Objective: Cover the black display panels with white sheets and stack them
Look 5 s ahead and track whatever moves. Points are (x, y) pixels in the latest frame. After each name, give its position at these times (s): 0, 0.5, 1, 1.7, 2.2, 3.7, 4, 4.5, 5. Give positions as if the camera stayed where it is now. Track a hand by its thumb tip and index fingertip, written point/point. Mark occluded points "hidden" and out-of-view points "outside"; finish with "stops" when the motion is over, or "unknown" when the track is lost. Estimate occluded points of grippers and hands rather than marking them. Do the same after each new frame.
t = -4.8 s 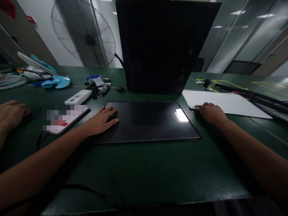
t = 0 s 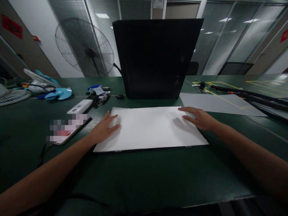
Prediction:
glossy translucent sheet: (219, 104) (220, 105) (222, 107) (191, 120) (174, 124) (147, 130) stops
translucent white sheet: hidden hidden hidden (224, 106) (224, 106) (224, 106) (225, 107) (199, 116) (176, 124)
right hand: (183, 117)/(179, 110) (194, 111)/(195, 105) (192, 111)/(198, 107) (167, 135)/(168, 123) (177, 123)/(178, 119) (194, 111)/(200, 107) (195, 110)/(202, 107) (180, 115)/(183, 109) (176, 121)/(174, 118)

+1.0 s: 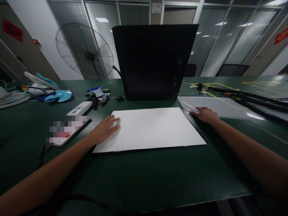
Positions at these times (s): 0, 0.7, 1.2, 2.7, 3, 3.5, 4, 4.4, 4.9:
glossy translucent sheet: (218, 107) (186, 120) (171, 124) (145, 130) (145, 130) (145, 130) (145, 130) hidden hidden
translucent white sheet: hidden (219, 106) (219, 106) (219, 106) (220, 108) (194, 116) (172, 124) (155, 131) (150, 129)
right hand: (191, 112)/(196, 108) (165, 135)/(167, 124) (175, 124)/(176, 120) (192, 112)/(198, 108) (193, 111)/(199, 108) (178, 115)/(181, 110) (174, 122)/(173, 119) (168, 133)/(163, 126) (170, 153)/(157, 135)

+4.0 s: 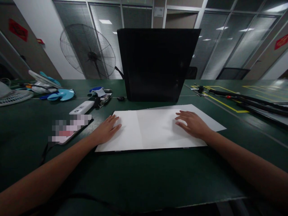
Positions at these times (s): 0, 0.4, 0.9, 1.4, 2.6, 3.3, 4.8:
black display panel: hidden hidden hidden hidden (145, 146) (149, 133) (220, 107)
translucent white sheet: (176, 124) (160, 131) (154, 130) (150, 130) (152, 126) (158, 118) (210, 98)
left hand: (120, 125)/(119, 118) (123, 127)/(118, 117) (120, 123)/(117, 116) (120, 126)/(118, 118) (114, 122)/(118, 118) (117, 126)/(121, 116) (122, 128)/(125, 122)
right hand: (176, 123)/(174, 120) (170, 134)/(165, 127) (171, 154)/(159, 136) (169, 160)/(155, 138) (174, 150)/(167, 147) (178, 133)/(173, 129) (252, 105)/(250, 102)

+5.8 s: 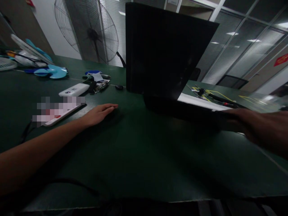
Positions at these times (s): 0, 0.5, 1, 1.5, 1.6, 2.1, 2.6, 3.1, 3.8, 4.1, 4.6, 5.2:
black display panel: (189, 111) (147, 127) (150, 128) (152, 128) (151, 129) (147, 147) (147, 147) (147, 147) (147, 147) hidden hidden hidden
glossy translucent sheet: hidden hidden hidden hidden hidden hidden hidden (219, 113) (216, 114) (217, 118) (187, 127) (161, 127)
translucent white sheet: (202, 103) (202, 103) (218, 113) (221, 111) (220, 111) (214, 115) (170, 119) (153, 123) (147, 126) stops
left hand: (114, 108)/(117, 106) (117, 118)/(119, 109) (117, 117)/(118, 109) (121, 119)/(119, 112) (121, 120)/(119, 113) (120, 119)/(120, 109) (119, 115)/(118, 107) (117, 113)/(114, 101) (116, 118)/(115, 110) (116, 118)/(115, 109) (117, 113)/(115, 108) (115, 115)/(115, 108)
right hand: (229, 130)/(212, 120) (176, 119)/(169, 114) (196, 115)/(193, 111) (202, 115)/(197, 113) (200, 114)/(196, 111) (195, 111)/(200, 112) (164, 140)/(156, 129) (168, 132)/(163, 126) (199, 115)/(198, 113) (197, 113)/(200, 113) (165, 135)/(159, 129) (169, 126)/(169, 124)

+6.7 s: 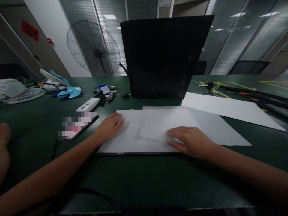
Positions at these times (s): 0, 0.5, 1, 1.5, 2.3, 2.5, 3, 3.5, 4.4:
opaque white sheet: (229, 108) (229, 108) (229, 108) (229, 108) (247, 107) (246, 108) (207, 120) (159, 131) (153, 131)
translucent white sheet: (189, 125) (167, 128) (156, 131) (156, 131) (150, 132) (150, 132) (150, 132) hidden hidden
left hand: (123, 120)/(121, 115) (126, 123)/(122, 114) (122, 123)/(121, 115) (122, 123)/(120, 115) (123, 124)/(121, 115) (123, 124)/(121, 115) (124, 122)/(123, 116) (126, 127)/(123, 115) (122, 124)/(121, 115)
right hand: (171, 143)/(166, 135) (180, 124)/(180, 121) (178, 126)/(174, 118) (186, 115)/(186, 110) (220, 110)/(218, 109) (223, 107)/(225, 107) (184, 123)/(182, 121) (174, 176)/(155, 141) (172, 162)/(158, 139)

